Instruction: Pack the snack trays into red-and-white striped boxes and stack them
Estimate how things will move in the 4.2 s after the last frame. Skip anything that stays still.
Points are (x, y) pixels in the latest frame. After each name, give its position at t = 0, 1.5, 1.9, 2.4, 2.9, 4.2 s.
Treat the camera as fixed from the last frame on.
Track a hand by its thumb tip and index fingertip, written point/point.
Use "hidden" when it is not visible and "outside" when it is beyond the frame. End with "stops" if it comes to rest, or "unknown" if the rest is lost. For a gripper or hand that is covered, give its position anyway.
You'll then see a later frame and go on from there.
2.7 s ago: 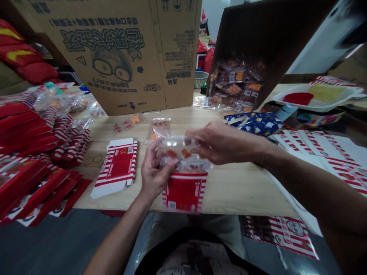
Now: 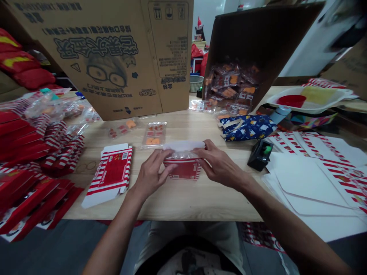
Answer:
red-and-white striped box: (183, 167) (182, 160) (181, 164) (179, 165) (186, 166) (194, 161)
left hand: (171, 166)/(173, 156) (167, 150)/(166, 148) (170, 159)/(171, 154) (175, 168)/(170, 157) (175, 155)/(174, 154) (186, 163)/(196, 157)
right hand: (200, 161)/(193, 157) (199, 148)/(195, 147) (199, 163)/(186, 151) (201, 174)/(186, 162) (200, 159)/(198, 161) (215, 158)/(205, 157)

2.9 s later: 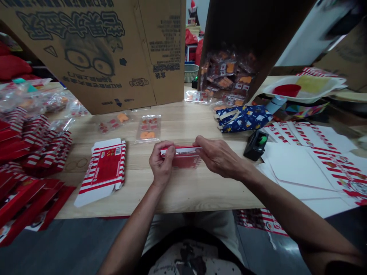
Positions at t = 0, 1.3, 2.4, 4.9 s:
red-and-white striped box: (183, 158) (226, 146) (250, 160) outside
black tape dispenser: (256, 145) (256, 145) (246, 146) hidden
left hand: (171, 148)/(170, 146) (184, 155)/(194, 149) (196, 153)/(200, 151) outside
right hand: (199, 150)/(197, 153) (214, 149)/(204, 148) (254, 151)/(257, 152) (208, 170)/(212, 154)

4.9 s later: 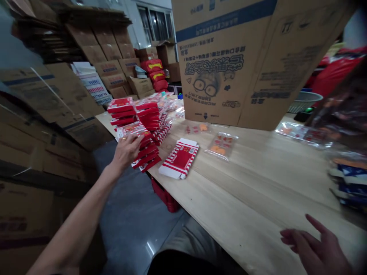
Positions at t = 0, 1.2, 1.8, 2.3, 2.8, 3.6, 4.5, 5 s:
red-and-white striped box: (132, 133) (170, 138) stops
red-and-white striped box: (181, 158) (219, 168) (251, 176) (256, 173) (246, 214) (238, 234) (235, 242) (278, 197)
left hand: (141, 144)/(145, 138) (208, 172)/(214, 152) (243, 170)/(243, 171) (247, 179)/(242, 176) unknown
right hand: (295, 232)/(309, 216) (229, 175)/(237, 183) (296, 166)/(265, 170) (296, 158)/(274, 168) (275, 191)/(276, 182) (269, 215)/(264, 212) (267, 236)/(258, 228) outside

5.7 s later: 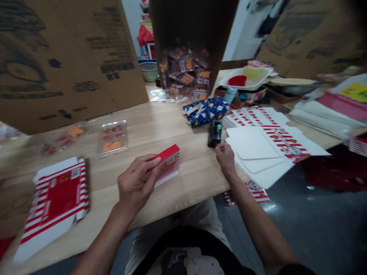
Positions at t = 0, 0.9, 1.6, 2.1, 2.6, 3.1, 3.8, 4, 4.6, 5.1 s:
red-and-white striped box: (165, 164) (157, 166) (128, 194) (115, 202) (109, 205) (142, 232) (138, 235) (135, 241) (132, 248) (127, 255)
clear plastic snack tray: (113, 137) (113, 137) (113, 137) (142, 133) (157, 121) (140, 140) (148, 134) (140, 144) (131, 166) (127, 198)
left hand: (153, 169)/(157, 163) (148, 177)/(157, 167) (106, 200)/(104, 191) (133, 172)/(134, 170) (84, 170)/(86, 176) (120, 188)/(127, 190) (107, 197)/(113, 194) (103, 199)/(110, 196) (104, 204)/(107, 200) (88, 216)/(92, 211)
right hand: (211, 147)/(213, 148) (155, 170)/(163, 140) (129, 150)/(126, 145) (135, 151)/(129, 144) (148, 126)/(150, 123) (131, 156)/(132, 143) (139, 157)/(140, 149) (133, 168)/(134, 158) (135, 172)/(125, 153) (135, 194)/(132, 197)

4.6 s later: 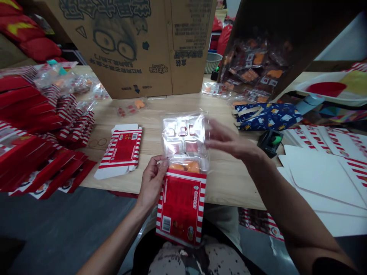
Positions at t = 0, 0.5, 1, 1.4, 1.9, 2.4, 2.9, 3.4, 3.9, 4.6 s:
red-and-white striped box: (181, 205) (178, 207) (180, 148) (178, 145) (183, 142) (181, 138) (183, 140) (182, 140) (223, 147) (226, 148)
clear plastic snack tray: (185, 142) (178, 166) (178, 140) (178, 139) (183, 133) hidden hidden hidden hidden hidden
left hand: (169, 162)/(167, 160) (160, 165)/(157, 163) (160, 138)/(162, 134) (165, 138)/(161, 133) (163, 129)/(161, 132) (170, 137)/(171, 132) (171, 132)/(171, 128) (174, 139)/(173, 137) (214, 140)/(221, 135) (217, 148)/(224, 144)
right hand: (203, 146)/(195, 128) (195, 165)/(189, 166) (204, 149)/(185, 140) (199, 148)/(191, 136) (203, 142)/(198, 131) (203, 133)/(192, 128) (199, 131)/(196, 131) (206, 138)/(197, 138) (269, 144)/(269, 137) (272, 155)/(272, 158)

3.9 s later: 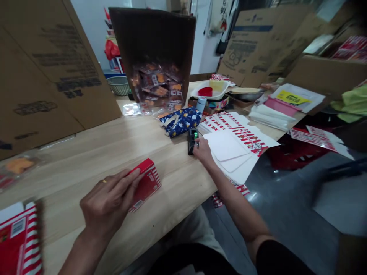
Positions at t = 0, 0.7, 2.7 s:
left hand: (132, 181)/(136, 173) (137, 188)/(141, 182) unknown
right hand: (190, 147)/(189, 142) (195, 155)/(197, 157) (150, 194)/(149, 183)

